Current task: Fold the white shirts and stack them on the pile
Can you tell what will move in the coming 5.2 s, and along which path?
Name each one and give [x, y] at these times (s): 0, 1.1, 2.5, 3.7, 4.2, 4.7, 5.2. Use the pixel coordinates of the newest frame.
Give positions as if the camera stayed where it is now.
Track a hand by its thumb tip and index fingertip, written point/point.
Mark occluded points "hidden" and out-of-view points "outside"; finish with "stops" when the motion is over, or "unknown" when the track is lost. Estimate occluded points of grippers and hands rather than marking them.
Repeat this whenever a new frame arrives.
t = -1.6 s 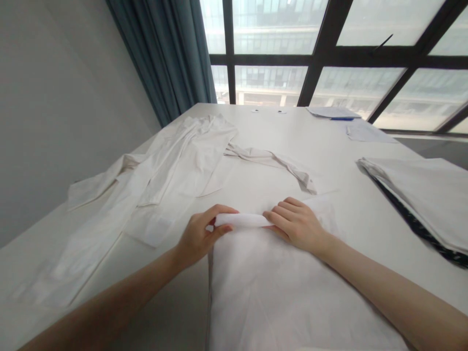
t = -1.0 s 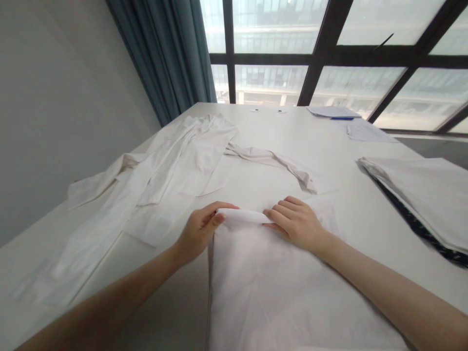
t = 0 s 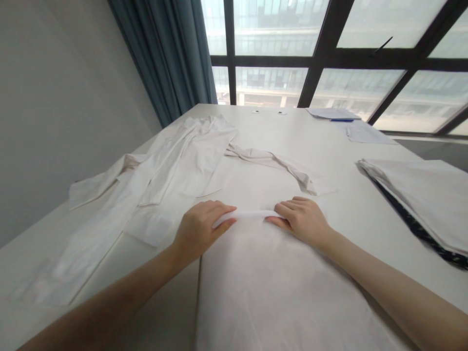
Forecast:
folded white shirt: [272, 281] [270, 267] [282, 264] [281, 263] [282, 263] [273, 253] [278, 249]
left hand: [234, 217]/[235, 212] [223, 201]/[227, 202] [223, 210]/[228, 203] [236, 225]/[242, 205] [239, 231]/[236, 203] [237, 221]/[238, 197] [275, 266]/[275, 225]
right hand: [267, 218]/[282, 219] [290, 197]/[307, 205] [275, 209]/[266, 199] [264, 225]/[247, 211] [279, 226]/[270, 200] [299, 217]/[292, 196] [300, 223]/[288, 207]

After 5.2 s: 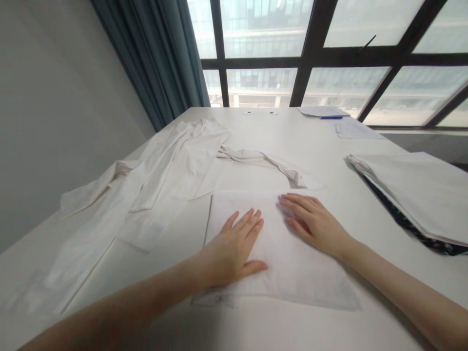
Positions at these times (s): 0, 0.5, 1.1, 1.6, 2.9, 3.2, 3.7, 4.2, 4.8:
folded white shirt: [268, 246] [268, 237] [266, 236] [266, 238] [266, 236] [267, 237] [267, 237] [267, 238] [269, 248]
left hand: [266, 263]/[265, 223] [269, 259]/[264, 214] [250, 286]/[255, 225] [243, 270]/[257, 233] [237, 243]/[252, 229] [238, 239]/[247, 217] [234, 232]/[240, 210] [242, 273]/[264, 264] [239, 247]/[248, 250]
right hand: [290, 219]/[278, 205] [280, 233]/[269, 215] [287, 274]/[271, 229] [289, 277]/[270, 252] [290, 252]/[277, 245] [287, 267]/[269, 236] [288, 285]/[265, 249] [296, 233]/[281, 223] [295, 257]/[279, 250]

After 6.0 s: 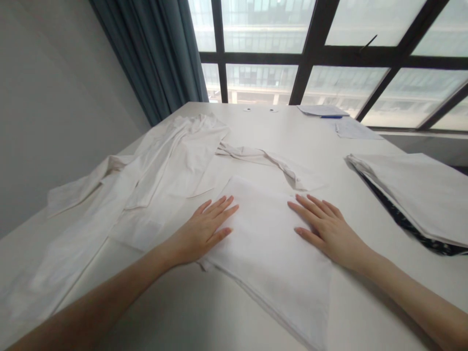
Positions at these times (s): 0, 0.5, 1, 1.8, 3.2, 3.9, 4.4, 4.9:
folded white shirt: [269, 246] [277, 238] [282, 237] [281, 237] [282, 238] [278, 252] stops
left hand: [230, 231]/[239, 210] [230, 233]/[244, 221] [236, 261]/[237, 248] [238, 259]/[234, 264] [238, 267]/[249, 228] [244, 235]/[250, 227] [255, 236]/[258, 207] [245, 227]/[250, 202]
right hand: [297, 228]/[290, 204] [309, 222]/[302, 212] [290, 280]/[289, 279] [297, 277]/[294, 283] [292, 278]/[269, 247] [288, 246]/[273, 225] [274, 220]/[265, 200] [301, 206]/[297, 188]

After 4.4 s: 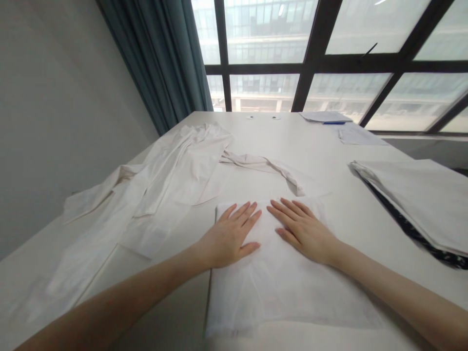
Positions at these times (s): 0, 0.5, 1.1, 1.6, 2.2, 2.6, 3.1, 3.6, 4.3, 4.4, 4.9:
folded white shirt: [282, 259] [279, 258] [281, 264] [284, 267] [286, 265] [287, 265] [291, 262] stops
left hand: [258, 244]/[261, 214] [248, 235]/[253, 209] [237, 212]/[234, 208] [237, 214]/[235, 211] [229, 200]/[230, 194] [230, 204]/[230, 191] [230, 204]/[234, 192] [236, 209]/[236, 192] [238, 213]/[238, 201] [238, 212]/[238, 201] [233, 217]/[244, 209]
right hand: [278, 229]/[268, 208] [304, 214]/[300, 196] [311, 207]/[311, 192] [317, 204]/[320, 195] [318, 204]/[319, 194] [318, 205]/[318, 200] [324, 201]/[324, 197] [324, 200]/[323, 197] [317, 203]/[321, 197] [318, 202]/[322, 197] [323, 202]/[328, 186]

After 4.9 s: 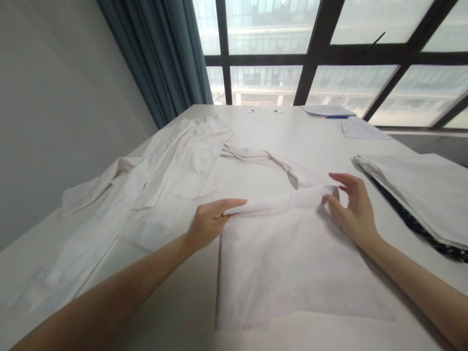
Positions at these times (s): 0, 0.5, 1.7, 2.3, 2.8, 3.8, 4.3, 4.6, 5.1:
folded white shirt: [292, 254] [294, 262] [298, 284] [298, 285] [300, 288] [302, 276] [302, 266] stops
left hand: [235, 210]/[245, 202] [236, 210]/[246, 203] [261, 229]/[260, 225] [267, 235]/[270, 224] [267, 239]/[272, 235] [248, 207]/[247, 205] [239, 200]/[241, 195] [239, 199]/[238, 193] [236, 196]/[236, 194]
right hand: [326, 196]/[332, 179] [309, 209]/[308, 200] [298, 225]/[298, 223] [297, 230]/[292, 226] [293, 239]/[286, 235] [310, 206]/[318, 206] [317, 199]/[321, 203] [317, 199]/[321, 201] [323, 196]/[321, 201]

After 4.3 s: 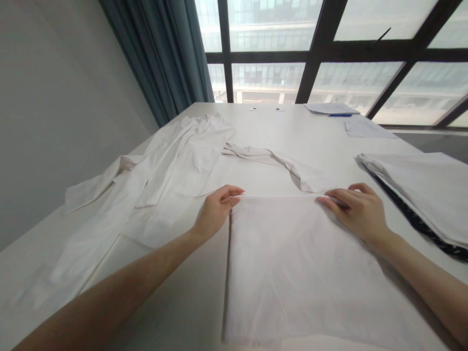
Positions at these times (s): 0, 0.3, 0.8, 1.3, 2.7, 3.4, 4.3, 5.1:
folded white shirt: [306, 265] [306, 265] [307, 266] [307, 266] [309, 274] [297, 263] [294, 259] [287, 249]
left hand: [242, 198]/[243, 194] [242, 197]/[240, 192] [239, 195]/[238, 192] [236, 195]/[239, 192] [247, 210]/[250, 205] [237, 201]/[245, 195] [254, 231]/[260, 203] [262, 246]/[266, 211]
right hand: [320, 198]/[325, 202] [320, 198]/[324, 200] [326, 195]/[325, 200] [327, 196]/[325, 201] [325, 201]/[330, 211] [321, 201]/[313, 194] [308, 214]/[295, 197] [297, 223]/[288, 201]

